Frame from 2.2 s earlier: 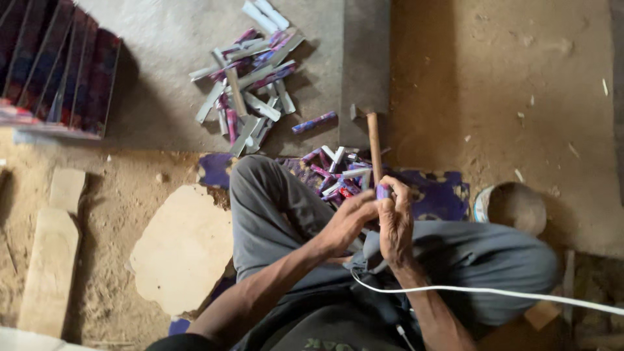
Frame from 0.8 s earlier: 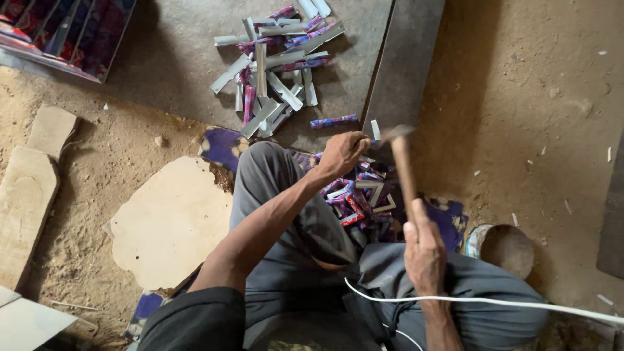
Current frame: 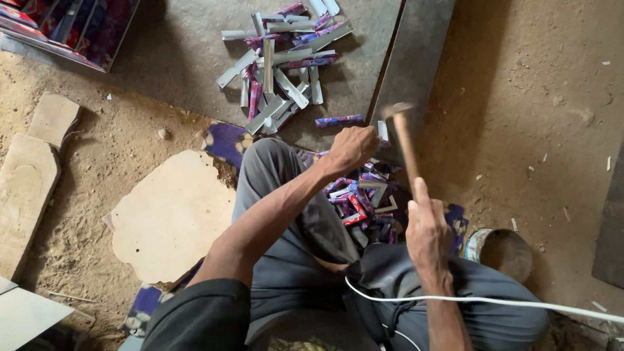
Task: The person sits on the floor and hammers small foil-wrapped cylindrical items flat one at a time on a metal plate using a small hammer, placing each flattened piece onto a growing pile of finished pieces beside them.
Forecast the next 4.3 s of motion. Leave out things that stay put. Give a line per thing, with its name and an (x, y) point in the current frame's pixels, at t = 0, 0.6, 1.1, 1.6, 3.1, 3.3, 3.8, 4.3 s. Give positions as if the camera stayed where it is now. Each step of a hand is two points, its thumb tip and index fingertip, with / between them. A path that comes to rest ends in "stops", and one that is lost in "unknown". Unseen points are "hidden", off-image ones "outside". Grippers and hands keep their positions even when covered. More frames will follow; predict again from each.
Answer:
small wooden-handled hammer: (408, 154) (419, 168) (417, 183) (414, 171) (405, 170) stops
purple-pink foil-printed strip: (380, 137) (381, 138) (380, 120) (377, 126) (384, 206) (383, 209) (388, 208) (388, 208)
left hand: (379, 139)/(366, 143) (377, 138)/(365, 143) (372, 119)/(368, 136) (370, 118)/(354, 137) (372, 208)/(365, 211) (369, 213)/(361, 221) (302, 174)/(301, 161) (231, 161)/(229, 150)
right hand: (413, 205)/(423, 180) (415, 224)/(427, 201) (414, 229)/(425, 208) (409, 223)/(421, 202) (394, 212)/(389, 204) (391, 215)/(391, 205) (430, 249)/(439, 237) (410, 287)/(415, 270)

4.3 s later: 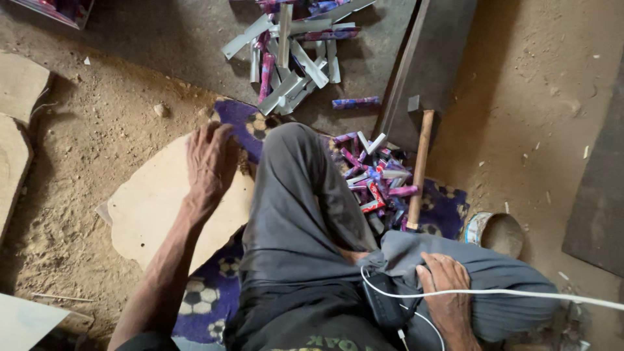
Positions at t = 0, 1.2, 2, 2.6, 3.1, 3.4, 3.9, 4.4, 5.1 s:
small wooden-handled hammer: (422, 158) (422, 158) (422, 158) (422, 158) (422, 158) (422, 158) (422, 158) (422, 158) (480, 144)
blue-purple foil-printed strip: (356, 101) (356, 101) (356, 101) (356, 101) (356, 101) (356, 101) (356, 101) (352, 100) (392, 110)
black power bank with white cable: (384, 300) hidden hidden hidden (442, 297) (488, 318) hidden hidden hidden
left hand: (235, 142)/(233, 130) (239, 150)/(236, 135) (226, 142)/(226, 132) (219, 142)/(218, 131) (219, 141)/(217, 130) (217, 145)/(214, 132) (233, 128)/(230, 114) (338, 109)/(339, 97) (374, 122)/(377, 116)
right hand: (420, 270)/(425, 254) (369, 336)/(390, 291) (347, 246)/(368, 219) outside (426, 289)/(446, 286) (468, 311)/(498, 324) (475, 276)/(502, 275) (410, 150)/(426, 130) (453, 175)/(479, 156)

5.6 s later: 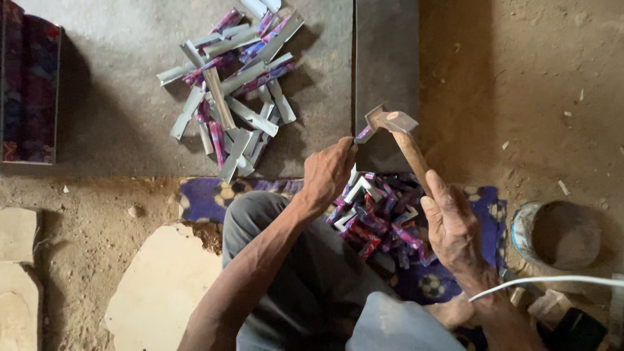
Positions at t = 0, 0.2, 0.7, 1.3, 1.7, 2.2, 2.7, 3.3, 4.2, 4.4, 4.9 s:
small wooden-handled hammer: (417, 166) (407, 166) (411, 160) (419, 158) (410, 167) (411, 177) (407, 164) (407, 164) (439, 168) (441, 161) (463, 178)
blue-purple foil-printed strip: (361, 137) (359, 138) (361, 136) (357, 135) (358, 136) (377, 155) (394, 201) (406, 187) (372, 135) (373, 136) (379, 142)
left hand: (356, 151)/(349, 150) (356, 150)/(350, 150) (357, 150)/(350, 150) (348, 143)/(345, 163) (350, 144)/(344, 166) (365, 166)/(360, 162) (383, 207)/(382, 195) (395, 213)/(388, 166) (364, 145)/(370, 157) (366, 145)/(370, 157) (368, 155)/(369, 150)
right hand: (423, 199)/(431, 172) (417, 198)/(421, 172) (423, 191)/(429, 165) (427, 190)/(434, 164) (417, 197)/(422, 173) (420, 189)/(432, 161) (389, 210)/(390, 195) (404, 195)/(412, 173) (448, 202)/(457, 173) (447, 200)/(454, 169) (461, 214)/(476, 192)

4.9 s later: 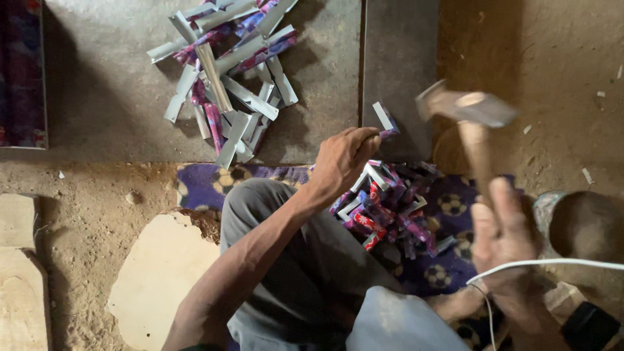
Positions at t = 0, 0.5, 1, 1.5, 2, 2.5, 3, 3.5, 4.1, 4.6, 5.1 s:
small wooden-handled hammer: (481, 166) (448, 162) (447, 140) (441, 145) (438, 177) (458, 183) (427, 158) (432, 138) (428, 142) (423, 156) (430, 180)
blue-purple foil-printed strip: (388, 125) (383, 125) (383, 124) (382, 122) (383, 122) (376, 116) (378, 119) (379, 119) (346, 151) stops
blue-pink foil-printed strip: hidden hidden hidden hidden hidden hidden hidden hidden hidden (241, 64) (361, 125)
left hand: (376, 139)/(377, 133) (367, 139)/(368, 132) (375, 141)/(368, 139) (378, 136)/(372, 135) (375, 134)/(364, 137) (365, 114)/(352, 135) (365, 120)/(349, 141) (367, 120)/(351, 139) (253, 101)/(258, 92) (245, 89)/(247, 89) (345, 139)/(345, 132)
right hand: (475, 205)/(494, 181) (455, 203)/(464, 175) (455, 184)/(465, 156) (450, 188)/(455, 157) (444, 215)/(453, 187) (456, 223)/(471, 203) (446, 202)/(450, 175) (443, 182)/(449, 156) (435, 181)/(444, 153) (423, 195)/(433, 167) (427, 213)/(440, 188)

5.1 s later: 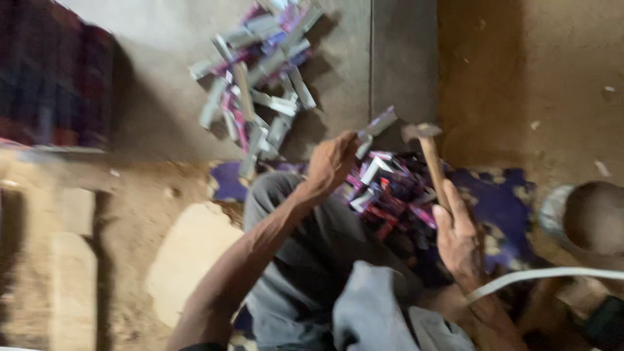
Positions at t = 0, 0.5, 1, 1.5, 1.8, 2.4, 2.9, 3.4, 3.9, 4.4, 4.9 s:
small wooden-handled hammer: (435, 171) (431, 148) (427, 141) (458, 145) (430, 156) (425, 155) (425, 155) (425, 155) (425, 155) (454, 148) (447, 139)
blue-pink foil-printed strip: (372, 128) (382, 129) (382, 131) (379, 130) (379, 130) (406, 163) (419, 197) (418, 195) (415, 167) (394, 127) (394, 127)
left hand: (358, 141)/(358, 135) (369, 149)/(369, 140) (370, 151)/(369, 143) (369, 149)/(365, 160) (370, 148)/(369, 159) (389, 170)/(383, 163) (400, 197)/(396, 182) (416, 214)/(418, 180) (407, 179)/(414, 184) (382, 134)/(384, 153) (380, 136)/(384, 149)
right hand: (437, 207)/(448, 182) (446, 188)/(449, 166) (452, 184)/(457, 156) (463, 184)/(475, 158) (445, 195)/(452, 171) (441, 188)/(458, 155) (411, 203)/(410, 179) (417, 201)/(412, 182) (432, 192)/(448, 165) (468, 196)/(485, 168) (472, 190)/(483, 162)

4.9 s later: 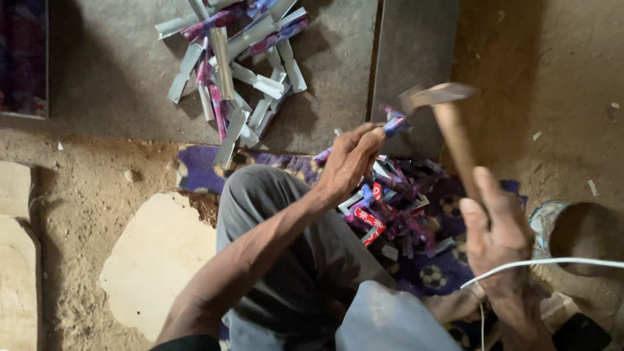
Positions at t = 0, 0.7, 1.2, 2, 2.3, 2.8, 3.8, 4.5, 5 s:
small wooden-handled hammer: (459, 149) (454, 168) (472, 145) (448, 141) (457, 155) (452, 173) (460, 147) (431, 147) (431, 147)
blue-pink foil-printed strip: (394, 122) (387, 117) (387, 121) (391, 120) (390, 119) (396, 115) (390, 110) (412, 190) (411, 214)
left hand: (377, 131)/(379, 145) (378, 134)/(378, 125) (365, 125)/(371, 123) (385, 127)/(376, 130) (382, 126)/(373, 130) (383, 130)/(380, 128) (375, 110)/(364, 127) (398, 205)/(386, 182) (396, 228)/(394, 209)
right hand: (470, 202)/(486, 174) (457, 210)/(469, 187) (469, 196)/(490, 170) (460, 194)/(471, 163) (464, 205)/(478, 175) (456, 218)/(468, 191) (457, 187)/(471, 166) (421, 190)/(422, 173) (414, 213)/(417, 196)

